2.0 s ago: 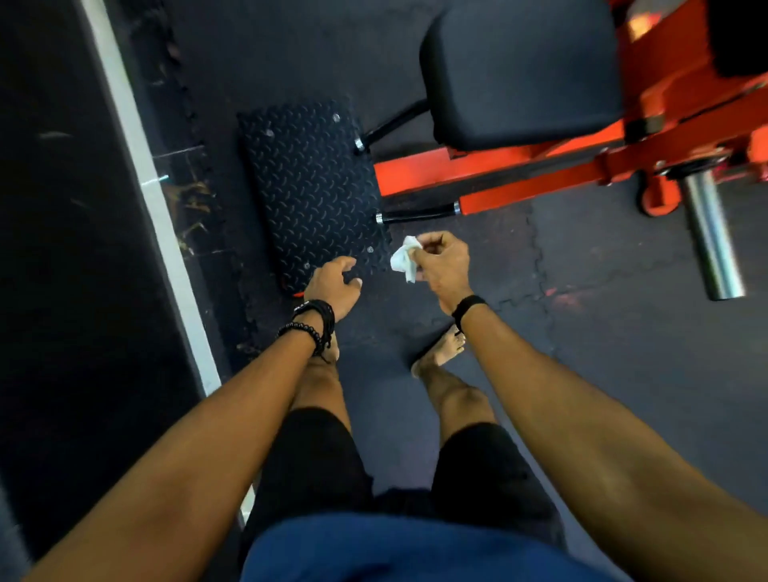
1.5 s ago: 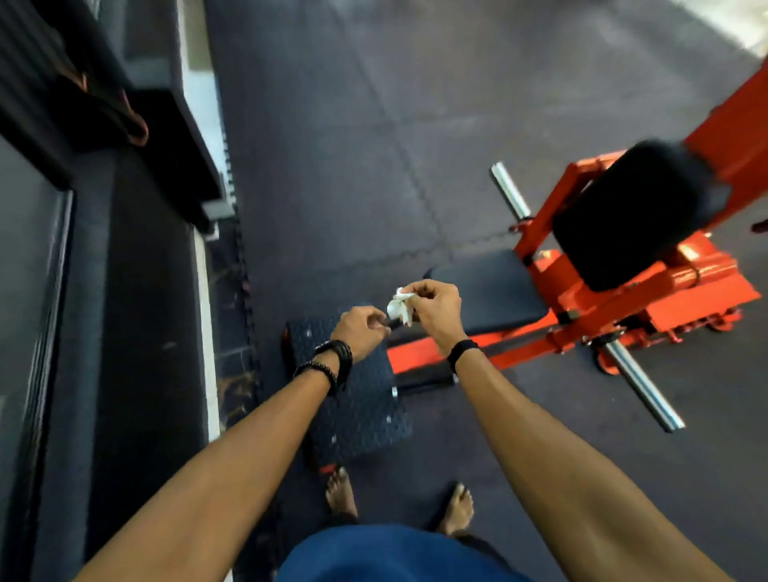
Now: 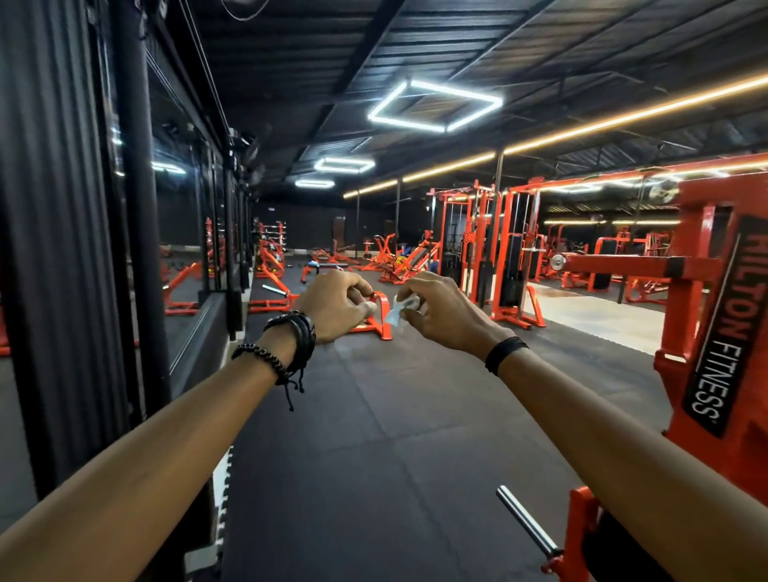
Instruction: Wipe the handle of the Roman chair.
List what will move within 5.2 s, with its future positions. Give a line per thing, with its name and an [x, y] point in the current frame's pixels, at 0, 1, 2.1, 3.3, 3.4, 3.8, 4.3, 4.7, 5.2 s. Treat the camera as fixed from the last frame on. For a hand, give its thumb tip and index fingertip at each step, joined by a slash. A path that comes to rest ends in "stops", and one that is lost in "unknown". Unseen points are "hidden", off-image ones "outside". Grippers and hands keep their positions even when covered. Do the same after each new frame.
crumpled white wet wipe: [400, 311] [368, 239] [324, 263] [323, 259] [325, 255] [319, 257] stops
left hand: [373, 305]/[370, 295] [356, 250]/[356, 245] [313, 269]/[313, 267] [314, 262]/[314, 262] [315, 257]/[315, 257] [311, 258]/[311, 257] [312, 256]/[312, 257] stops
right hand: [401, 310]/[399, 297] [369, 237]/[368, 233] [326, 262]/[325, 260] [324, 259]/[324, 258] [325, 254]/[325, 253] [320, 257]/[320, 255] stops

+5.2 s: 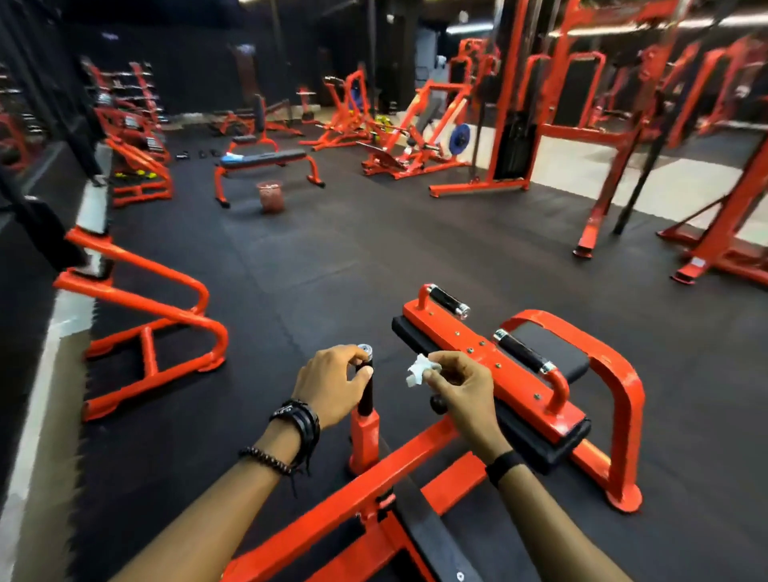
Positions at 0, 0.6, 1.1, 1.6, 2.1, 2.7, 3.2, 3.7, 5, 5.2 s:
crumpled white wet wipe: [420, 370] [390, 375] [376, 372] [372, 396] [373, 372] hidden hidden [369, 402] [376, 373] [355, 373]
left hand: [366, 366]/[367, 357] [376, 337]/[372, 342] [401, 334]/[394, 340] [402, 333]/[395, 337] [401, 330]/[397, 342] [403, 327]/[397, 342] [402, 326]/[395, 342] [400, 323]/[395, 342] [385, 309]/[383, 337] [359, 316]/[371, 337]
right hand: [424, 375]/[424, 363] [393, 381]/[395, 368] [383, 376]/[383, 362] [380, 400]/[372, 391] [380, 368]/[372, 358] [380, 365]/[377, 369] [379, 381]/[374, 378] [374, 411]/[370, 393] [376, 387]/[364, 383] [373, 378]/[359, 373]

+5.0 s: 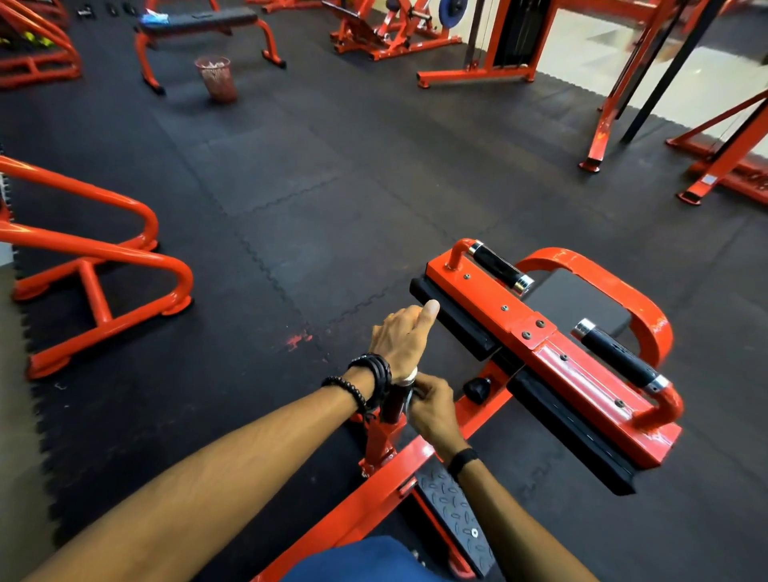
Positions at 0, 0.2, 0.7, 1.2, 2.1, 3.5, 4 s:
crumpled white wet wipe: [409, 377] [383, 383] [378, 392] [383, 396] [392, 404] [394, 416] [406, 404]
left hand: [432, 301]/[424, 335] [392, 313]/[402, 332] [371, 377]/[388, 382] [376, 365]/[398, 379] [392, 409]/[382, 400] [383, 415]/[385, 409] [407, 414]/[400, 411]
right hand: [410, 397]/[392, 390] [408, 389]/[389, 384] [396, 382]/[383, 389] [409, 379]/[406, 380] [406, 381]/[399, 374] [403, 372]/[401, 370] [425, 375]/[424, 380]

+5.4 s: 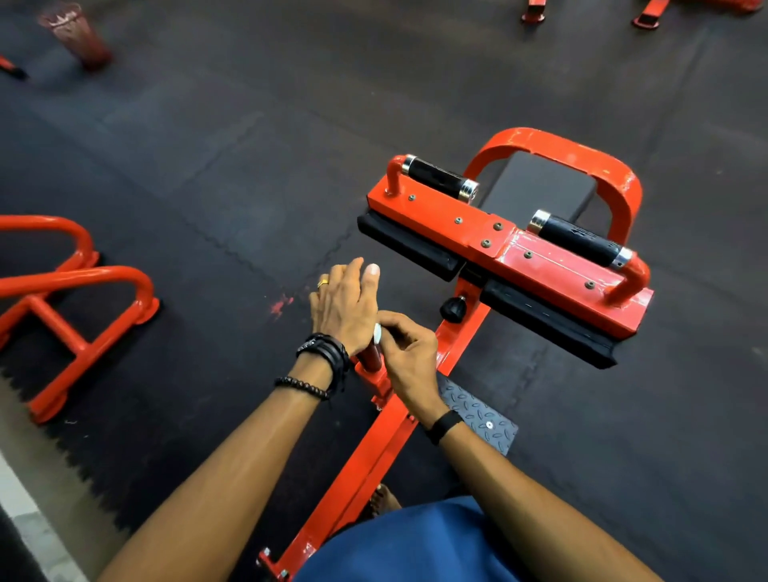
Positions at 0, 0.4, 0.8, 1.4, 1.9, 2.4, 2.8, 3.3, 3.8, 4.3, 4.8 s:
crumpled white wet wipe: [377, 334] [373, 338] [377, 347] [462, 322] [622, 272] [619, 213] [594, 235] [587, 239] [571, 219] [582, 228] [572, 240]
left hand: [369, 268]/[359, 259] [363, 267]/[350, 262] [345, 269]/[328, 267] [409, 335]/[365, 327] [607, 371]/[542, 364] [624, 312]/[555, 315] [590, 282]/[550, 290] [617, 275]/[547, 291] [611, 276]/[539, 296] [598, 279]/[534, 298] [598, 280]/[535, 302]
right hand: [383, 335]/[369, 324] [373, 334]/[362, 334] [381, 342]/[370, 347] [473, 315]/[465, 315] [622, 257]/[631, 261] [615, 214]/[617, 211] [597, 242]/[598, 249] [600, 242]/[598, 248] [586, 232]/[589, 231] [591, 239]/[591, 230] [580, 252]/[588, 244]

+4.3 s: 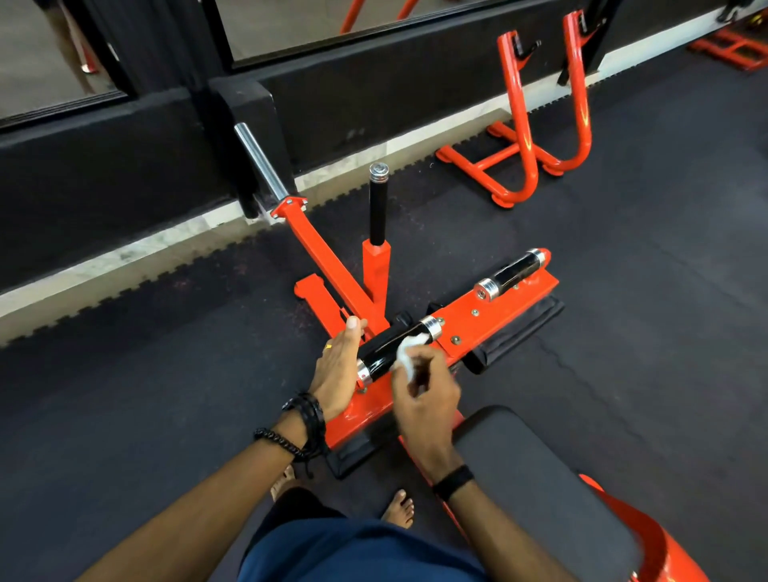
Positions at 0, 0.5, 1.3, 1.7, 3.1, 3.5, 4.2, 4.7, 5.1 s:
crumpled white wet wipe: [409, 353] [409, 365] hidden hidden hidden hidden [517, 262] [525, 250] [517, 262]
left hand: [348, 317]/[368, 318] [348, 319]/[366, 320] [346, 322]/[364, 318] [346, 322]/[365, 318] [325, 321]/[347, 313] [328, 318]/[356, 310] [445, 323]/[403, 302] [448, 344]/[403, 291] [448, 343]/[404, 292]
right hand: [398, 366]/[403, 356] [396, 375]/[398, 374] [378, 387]/[382, 385] [376, 390]/[374, 383] [368, 350]/[374, 346] [354, 349]/[370, 353] [519, 265]/[516, 269] [533, 246]/[531, 257] [531, 260]/[528, 263]

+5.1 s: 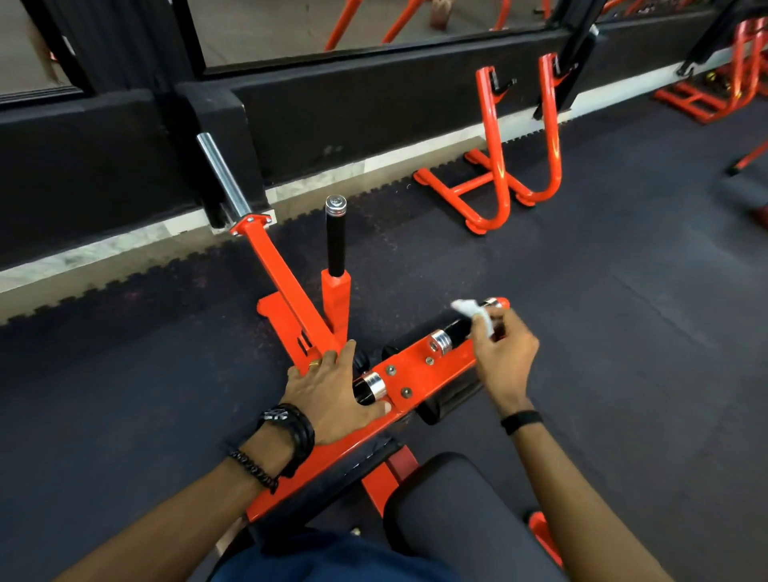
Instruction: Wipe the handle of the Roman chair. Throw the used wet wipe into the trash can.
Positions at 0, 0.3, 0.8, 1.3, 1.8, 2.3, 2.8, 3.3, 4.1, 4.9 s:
crumpled white wet wipe: [473, 313] [455, 335] [461, 352] [483, 332] [462, 306] [479, 318] hidden hidden [470, 303] [467, 501]
left hand: [393, 403]/[352, 338] [392, 402]/[354, 338] [392, 401]/[354, 336] [391, 400]/[353, 329] [389, 400]/[350, 327] [389, 400]/[350, 327] [389, 401]/[350, 329] [386, 401]/[352, 384] [384, 398]/[352, 386] [368, 423]/[358, 389]
right hand: [487, 312]/[484, 314] [455, 344]/[457, 347] [469, 343]/[467, 346] [469, 341]/[478, 335] [460, 331]/[463, 323] [480, 331]/[486, 325] [447, 313]/[447, 317] [460, 301]/[463, 290] [485, 299]/[484, 304] [474, 498]/[473, 532]

